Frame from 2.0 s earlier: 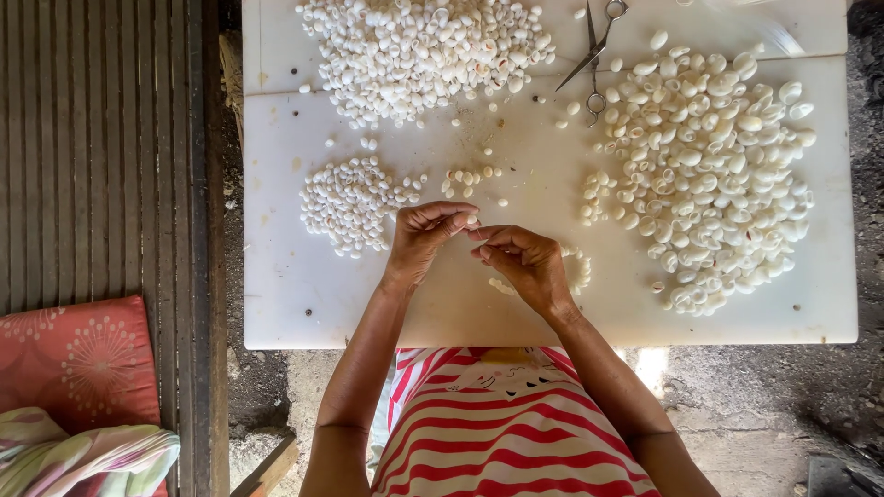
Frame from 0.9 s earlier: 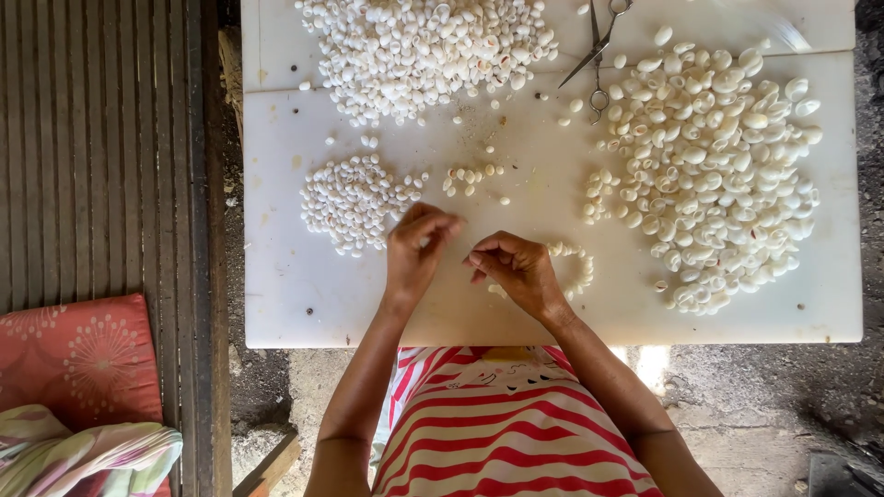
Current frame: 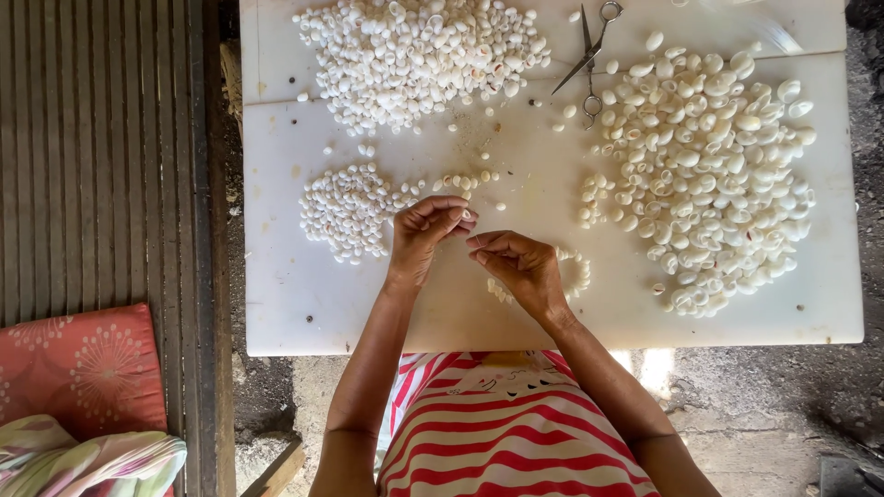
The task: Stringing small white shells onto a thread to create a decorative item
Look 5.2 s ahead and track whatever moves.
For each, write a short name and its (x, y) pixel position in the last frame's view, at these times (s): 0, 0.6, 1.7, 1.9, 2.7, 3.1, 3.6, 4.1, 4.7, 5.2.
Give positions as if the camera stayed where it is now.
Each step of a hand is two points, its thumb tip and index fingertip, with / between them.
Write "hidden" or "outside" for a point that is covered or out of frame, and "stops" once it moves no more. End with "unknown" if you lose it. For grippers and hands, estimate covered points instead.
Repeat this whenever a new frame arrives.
strand of threaded white shells: (570, 266) (570, 269) (518, 288) (518, 289) (571, 272) (570, 270) (567, 264) (512, 288) (570, 265) (569, 265)
left hand: (462, 210)/(465, 201) (466, 235)/(469, 203) (473, 199)/(454, 196) (466, 201)/(463, 203) (466, 219)/(470, 200) (463, 223)/(468, 207) (468, 221)/(469, 222) (456, 183)/(449, 179) (469, 218)/(469, 201) (469, 225)/(473, 205)
right hand: (477, 257)/(478, 253) (476, 261)/(477, 258) (500, 247)/(498, 246) (493, 251)/(492, 250) (479, 251)/(479, 247) (476, 251)/(475, 244) (476, 256)/(476, 250) (487, 248)/(487, 246) (481, 255)/(483, 253) (477, 253)/(477, 248)

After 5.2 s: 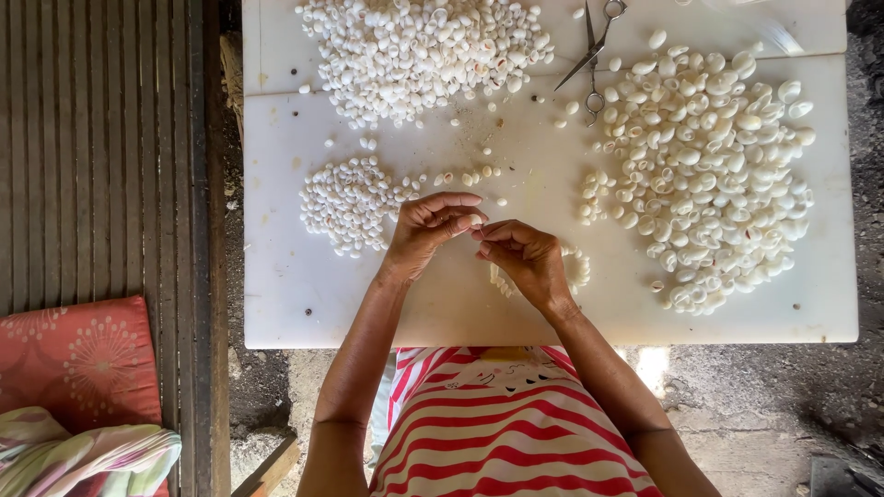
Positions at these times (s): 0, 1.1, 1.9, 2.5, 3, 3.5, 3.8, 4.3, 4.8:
strand of threaded white shells: (572, 261) (577, 260) (517, 281) (569, 257) (568, 257) (564, 256) (561, 255) (562, 256) (518, 278)
small white shell: hidden hidden hidden (461, 228) (463, 238) (467, 248) hidden hidden hidden
left hand: (473, 220)/(477, 199) (462, 181)/(464, 174) (418, 189)/(416, 175) (455, 221)/(460, 213) (458, 231)/(460, 225) (465, 248)/(465, 238) (394, 212)/(398, 207) (382, 151)/(388, 154) (427, 188)/(432, 182)
right hand: (480, 248)/(481, 242) (491, 266)/(490, 267) (497, 248)/(495, 244) (476, 262)/(475, 261) (472, 260)/(473, 258) (471, 265)/(470, 260) (471, 273)/(471, 273) (472, 273)/(472, 273) (524, 245)/(526, 245)

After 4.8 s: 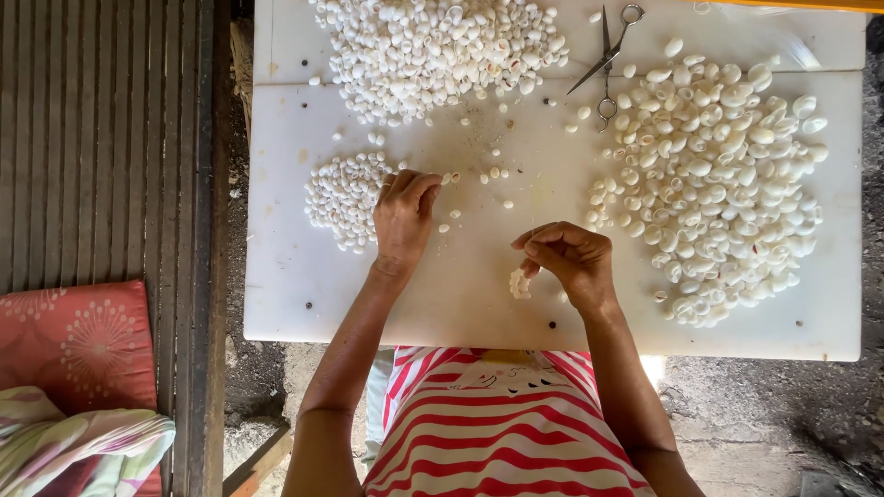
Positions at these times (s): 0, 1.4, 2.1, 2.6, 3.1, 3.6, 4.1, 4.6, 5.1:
strand of threaded white shells: (522, 282) (527, 287) (583, 269) (534, 271) (531, 276) stops
left hand: (434, 187)/(439, 181) (489, 214)/(494, 212) (503, 230)/(505, 227) (500, 184)/(496, 166) (505, 191)/(503, 189) (507, 217)/(506, 195) (502, 221)/(502, 198) (510, 226)/(512, 219) (465, 106)/(480, 99)
right hand: (529, 249)/(532, 249) (497, 258)/(497, 258) (491, 259)/(497, 236) (537, 240)/(539, 226) (518, 239)/(520, 236) (509, 246)/(510, 245) (505, 243)/(505, 239) (503, 244)/(501, 237) (518, 241)/(516, 239)

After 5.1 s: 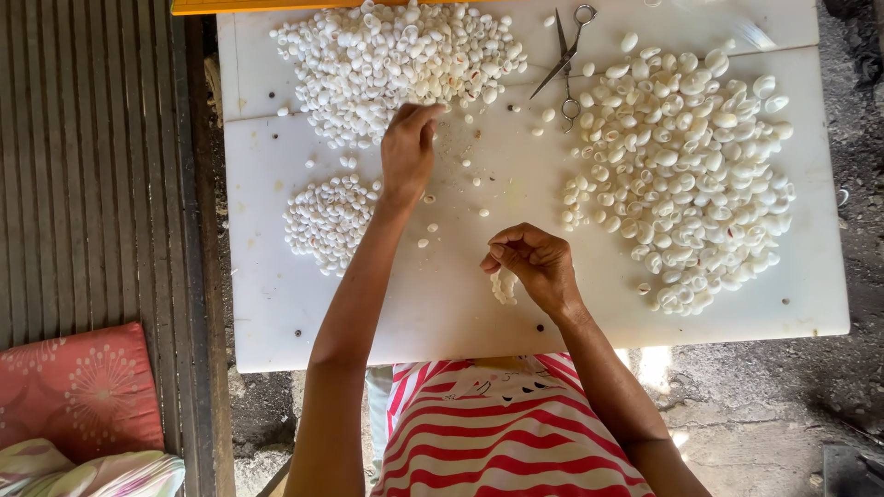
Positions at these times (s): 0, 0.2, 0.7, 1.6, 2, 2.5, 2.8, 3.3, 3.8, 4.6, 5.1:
left hand: (431, 121)/(445, 113) (453, 99)/(456, 108) (475, 138)/(466, 132) (471, 224)/(475, 208) (470, 226)/(473, 201) (483, 224)/(483, 216) (407, 129)/(413, 126) (430, 118)/(428, 117) (458, 125)/(449, 122) (476, 211)/(483, 200) (484, 209)/(485, 205)
right hand: (493, 250)/(491, 248) (500, 247)/(495, 244) (503, 247)/(500, 245) (481, 250)/(480, 245) (485, 249)/(483, 244) (486, 235)/(479, 226) (489, 247)/(486, 245) (497, 244)/(496, 245) (502, 243)/(501, 243) (481, 242)/(482, 239) (485, 237)/(484, 233)

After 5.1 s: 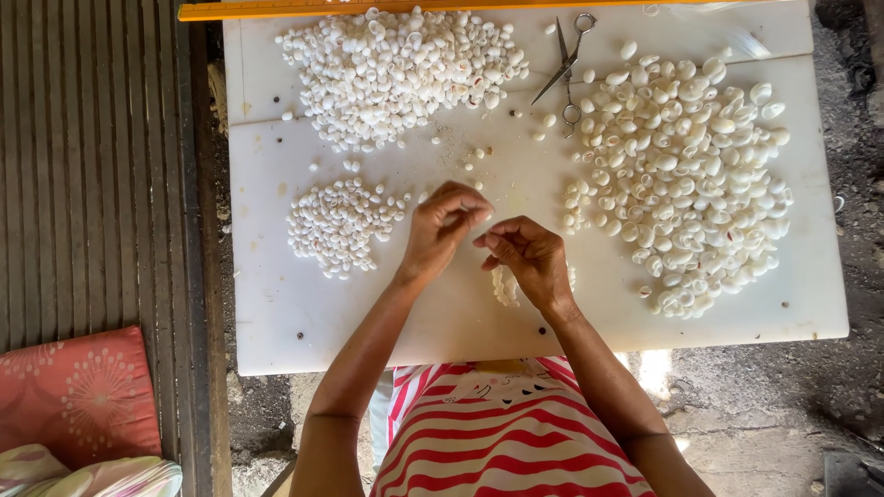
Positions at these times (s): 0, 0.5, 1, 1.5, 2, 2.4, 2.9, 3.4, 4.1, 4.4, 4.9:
small white shell: hidden hidden (499, 199) (490, 205) (479, 210) (475, 211) hidden hidden hidden hidden hidden
left hand: (487, 211)/(489, 207) (480, 157)/(478, 152) (498, 190)/(504, 192) (485, 198)/(491, 206) (476, 203)/(483, 211) (471, 205)/(479, 211) (481, 237)/(483, 229) (482, 191)/(476, 180) (480, 204)/(480, 184) (479, 211)/(479, 191) (477, 218)/(479, 197)
right hand: (488, 239)/(487, 235) (502, 242)/(502, 240) (495, 236)/(496, 237) (489, 239)/(490, 238) (486, 243)/(488, 240) (484, 238)/(485, 237) (469, 262)/(475, 237) (505, 241)/(504, 236) (489, 240)/(490, 242) (486, 241)/(485, 239) (483, 236)/(481, 233)

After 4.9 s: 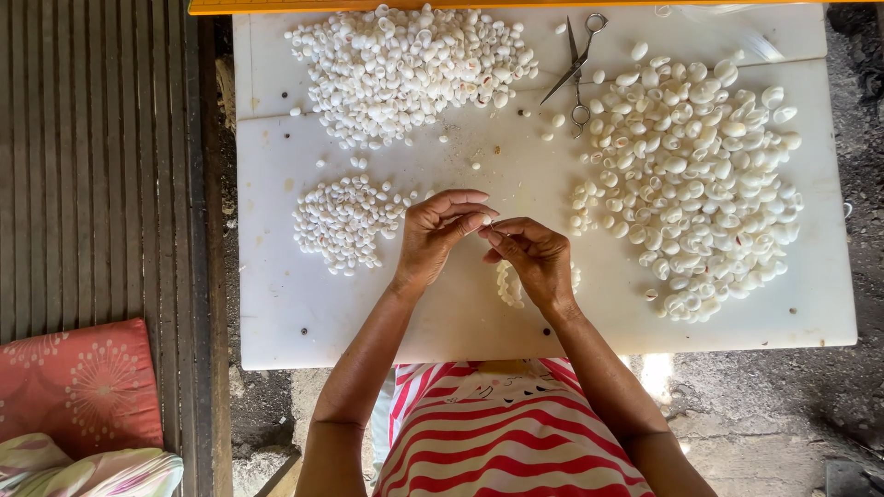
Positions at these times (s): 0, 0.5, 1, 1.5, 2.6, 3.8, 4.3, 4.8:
strand of threaded white shells: (510, 282) (511, 280) (522, 273) (514, 289) (504, 291) (553, 269) (554, 272) (560, 277)
small white shell: (475, 166) (475, 166) (483, 190) (491, 214) (473, 239) hidden hidden hidden
small white shell: hidden hidden hidden hidden hidden (451, 229) (439, 232) (436, 239)
left hand: (484, 216)/(486, 196) (480, 184)/(479, 184) (479, 169)/(471, 165) (482, 206)/(487, 207) (479, 224)/(480, 221) (449, 223)/(450, 208) (438, 225)/(444, 214) (433, 246)/(427, 241)
right hand: (489, 235)/(487, 232) (498, 239)/(496, 236) (539, 224)/(537, 226) (490, 249)/(490, 249) (475, 246)/(478, 230) (468, 270)/(469, 269) (471, 269)/(470, 271) (485, 277)/(485, 277)

